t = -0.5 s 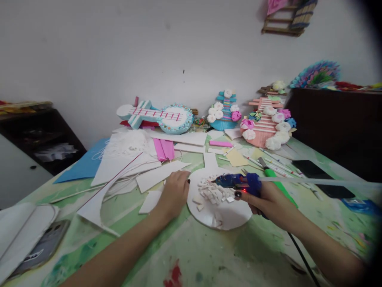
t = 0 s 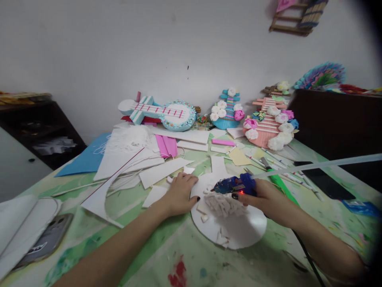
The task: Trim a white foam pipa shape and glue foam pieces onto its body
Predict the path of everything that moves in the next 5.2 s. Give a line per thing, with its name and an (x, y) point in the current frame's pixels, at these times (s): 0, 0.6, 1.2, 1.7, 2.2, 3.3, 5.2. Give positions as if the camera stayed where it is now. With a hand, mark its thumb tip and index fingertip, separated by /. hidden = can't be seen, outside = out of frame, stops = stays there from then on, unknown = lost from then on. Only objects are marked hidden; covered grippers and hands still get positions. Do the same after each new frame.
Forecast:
blue hot glue gun: (239, 186) (234, 184) (237, 184) (241, 182) (243, 181) (247, 180) hidden
small white foam strip: (202, 211) (202, 211) (202, 211) (202, 214) (199, 191) (209, 190) hidden
left hand: (197, 197)/(200, 182) (199, 201)/(198, 187) (199, 200)/(201, 197) (199, 214)/(202, 212) (198, 194)/(197, 193) (206, 187)/(209, 187) (203, 221)/(204, 220)
right hand: (235, 194)/(244, 202) (230, 193)/(242, 201) (234, 190)/(243, 200) (237, 189)/(244, 200) (239, 187)/(247, 199) (244, 186)/(253, 199) unknown

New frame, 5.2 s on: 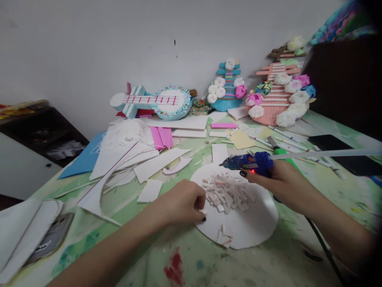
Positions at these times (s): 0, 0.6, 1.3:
small white foam square: (203, 213) (202, 173) (205, 172)
left hand: (199, 212)/(200, 212) (203, 175)/(201, 175) (209, 175)/(205, 172)

